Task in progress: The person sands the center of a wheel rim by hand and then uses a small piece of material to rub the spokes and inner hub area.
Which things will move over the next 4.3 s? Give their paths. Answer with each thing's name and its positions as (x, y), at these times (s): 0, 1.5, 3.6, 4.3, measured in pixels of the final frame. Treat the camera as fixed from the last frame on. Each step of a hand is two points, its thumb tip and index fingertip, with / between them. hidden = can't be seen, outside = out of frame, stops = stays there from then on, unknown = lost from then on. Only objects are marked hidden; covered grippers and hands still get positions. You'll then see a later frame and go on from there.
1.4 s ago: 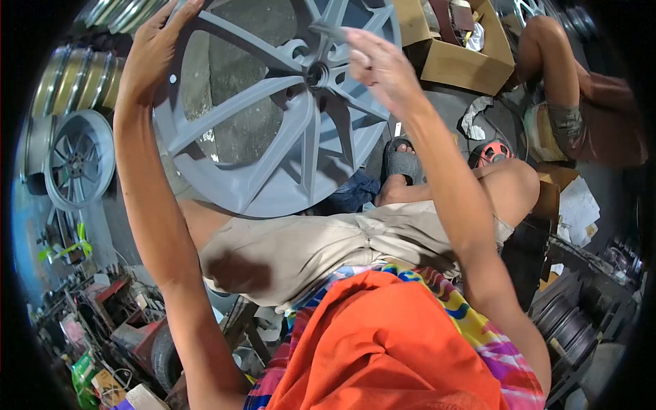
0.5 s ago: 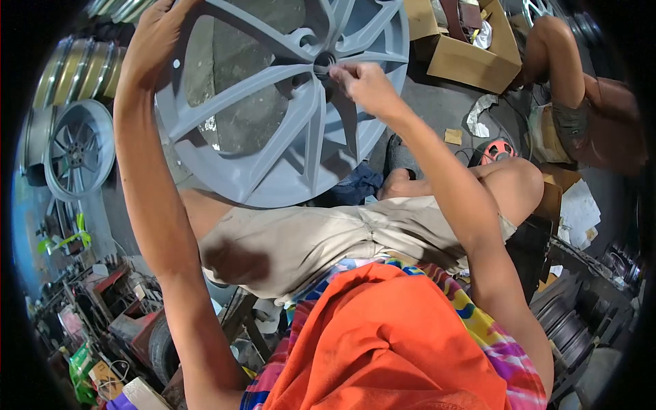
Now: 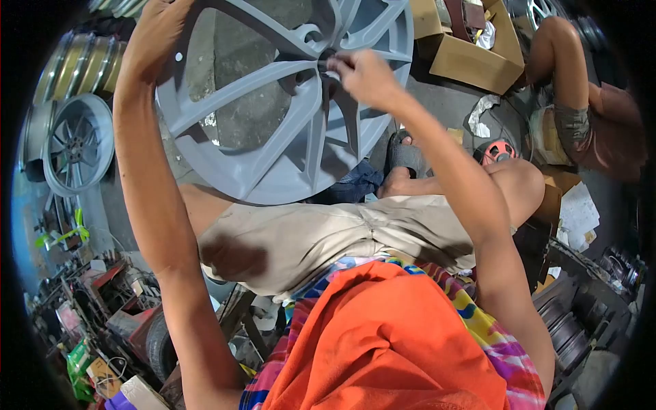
light gray ten-spoke wheel rim: (316, 67) (302, 68) (329, 31) (331, 18)
dark rolled sandpaper stick: (330, 65) (344, 66) (408, 93) hidden
right hand: (332, 66)/(333, 65) (352, 72)/(354, 66) (412, 94)/(411, 101) (393, 60)/(393, 52)

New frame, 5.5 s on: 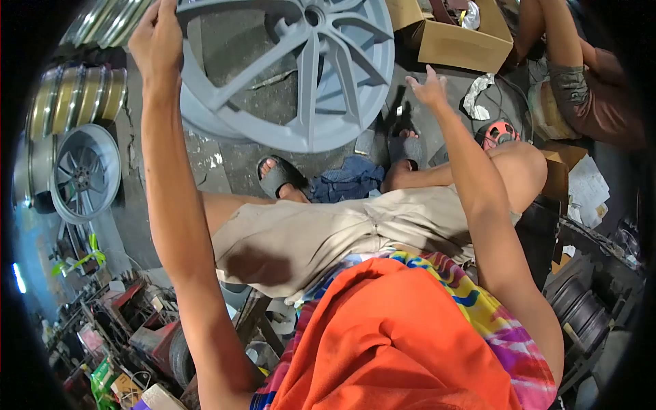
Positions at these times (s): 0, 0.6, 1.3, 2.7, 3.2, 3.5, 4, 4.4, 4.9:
light gray ten-spoke wheel rim: (305, 27) (249, 45) (238, 82) (290, 53) stops
small whitish sanding pad: hidden hidden hidden (412, 98) (425, 92) (429, 102) (437, 81) (335, 105) (266, 159)
left hand: outside (132, 80)/(140, 79) (225, 146)/(224, 150) (366, 140)/(370, 119) (354, 138)/(353, 134) (318, 157)/(309, 155) (346, 157)/(338, 154) (255, 141)/(251, 129) (135, 141)/(139, 145)
right hand: (410, 75)/(426, 67) (368, 50)/(369, 66) (378, 117)/(377, 108) (401, 98)/(410, 97) (415, 93)/(425, 91) (421, 97)/(427, 98) (430, 73)/(430, 77) (346, 115)/(333, 104) (287, 169)/(261, 160)

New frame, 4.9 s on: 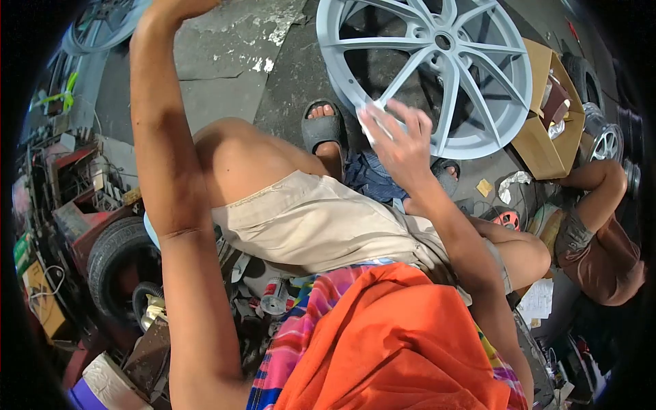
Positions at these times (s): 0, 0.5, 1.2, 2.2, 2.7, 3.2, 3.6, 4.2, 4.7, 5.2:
small whitish sanding pad: (369, 118) (338, 82) (344, 86) (431, 53) (427, 50) (432, 42) (359, 48) (322, 54) (321, 56) (336, 46)
left hand: outside (221, 15)/(213, 23) outside (415, 179)/(409, 162) (396, 177)/(402, 162) (393, 178)/(396, 160) (398, 181)/(400, 160) (404, 190)/(404, 175) (399, 181)/(402, 166) (392, 156)/(385, 140)
right hand: (378, 142)/(368, 117) (342, 101)/(333, 76) (345, 112)/(340, 90) (429, 64)/(428, 56) (428, 53)/(424, 50) (422, 47)/(421, 41) (362, 62)/(356, 42) (330, 66)/(318, 49) (332, 64)/(322, 50) (346, 61)/(339, 43)

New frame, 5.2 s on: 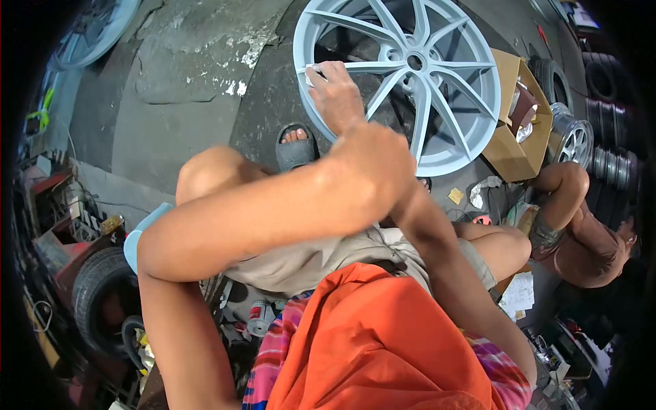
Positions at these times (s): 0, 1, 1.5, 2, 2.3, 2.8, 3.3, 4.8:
small whitish sanding pad: (313, 73) (395, 87) (407, 75) (391, 87) (384, 92) (360, 148) (388, 163) (422, 94)
left hand: (374, 186)/(366, 171) (336, 78)/(322, 70) (335, 66)/(319, 64) (305, 37)/(290, 40) (294, 34)/(281, 44) (291, 36)/(280, 45) (318, 32)/(304, 37) (359, 29)/(346, 32)
right hand: (322, 88)/(316, 69) (400, 96)/(397, 87) (408, 77)/(406, 73) (386, 114)/(381, 99) (383, 120)/(375, 106) (366, 167)/(355, 149) (389, 187)/(379, 169) (422, 106)/(424, 96)

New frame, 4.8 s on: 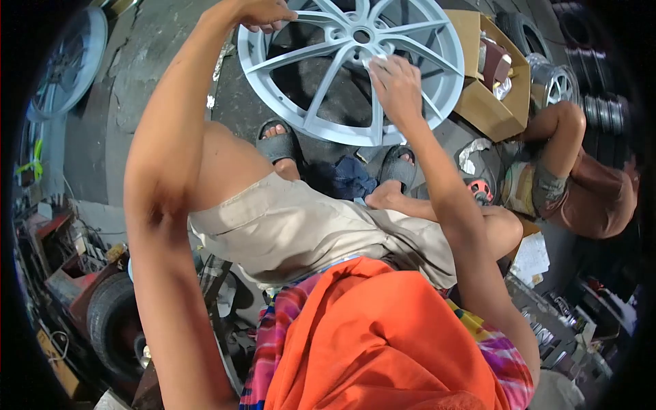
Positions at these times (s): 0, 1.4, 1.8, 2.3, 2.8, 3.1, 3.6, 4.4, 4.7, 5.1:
small whitish sanding pad: (370, 63) (388, 119) (386, 57) (382, 136) (449, 109) (437, 54) (441, 67) (435, 127) (429, 137) (394, 136)
left hand: (291, 18)/(282, 25) (313, 17)/(299, 24) (305, 16)/(297, 24) (302, 17)/(287, 25) (292, 58)/(273, 68) (324, 89)/(308, 91) (331, 78)/(312, 88) (328, 65)/(357, 48) (308, 80)/(353, 65) (297, 130)/(308, 113)
right hand: (372, 74)/(372, 65) (379, 136)/(380, 124) (379, 68)/(380, 65) (379, 153)/(379, 136) (446, 114)/(448, 103) (437, 57)/(437, 52) (437, 65)/(434, 67) (428, 123)/(427, 121) (417, 135)/(422, 137) (391, 147)/(392, 135)

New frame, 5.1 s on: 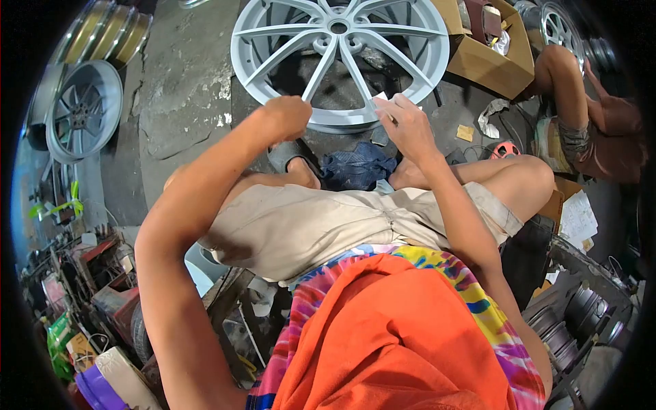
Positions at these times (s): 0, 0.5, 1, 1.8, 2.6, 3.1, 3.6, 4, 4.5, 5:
small whitish sanding pad: (381, 101) (359, 67) (350, 60) (356, 27) (370, 26) (364, 31) (358, 27) (341, 34) (340, 40) (377, 116)
left hand: (292, 119)/(300, 103) (284, 36)/(280, 36) (248, 34)/(246, 37) (251, 37)/(245, 43) (261, 35)/(257, 40) (267, 32)/(258, 40) (260, 32)/(252, 39) (272, 34)/(260, 40) (285, 31)/(274, 41) (323, 62)/(330, 43)
right hand: (382, 113)/(380, 102) (363, 85)/(359, 77) (351, 71)/(347, 60) (351, 33)/(353, 31) (367, 35)/(368, 31) (368, 36)/(363, 33) (361, 36)/(355, 31) (344, 38)/(341, 37) (350, 51)/(340, 42) (388, 140)/(377, 113)

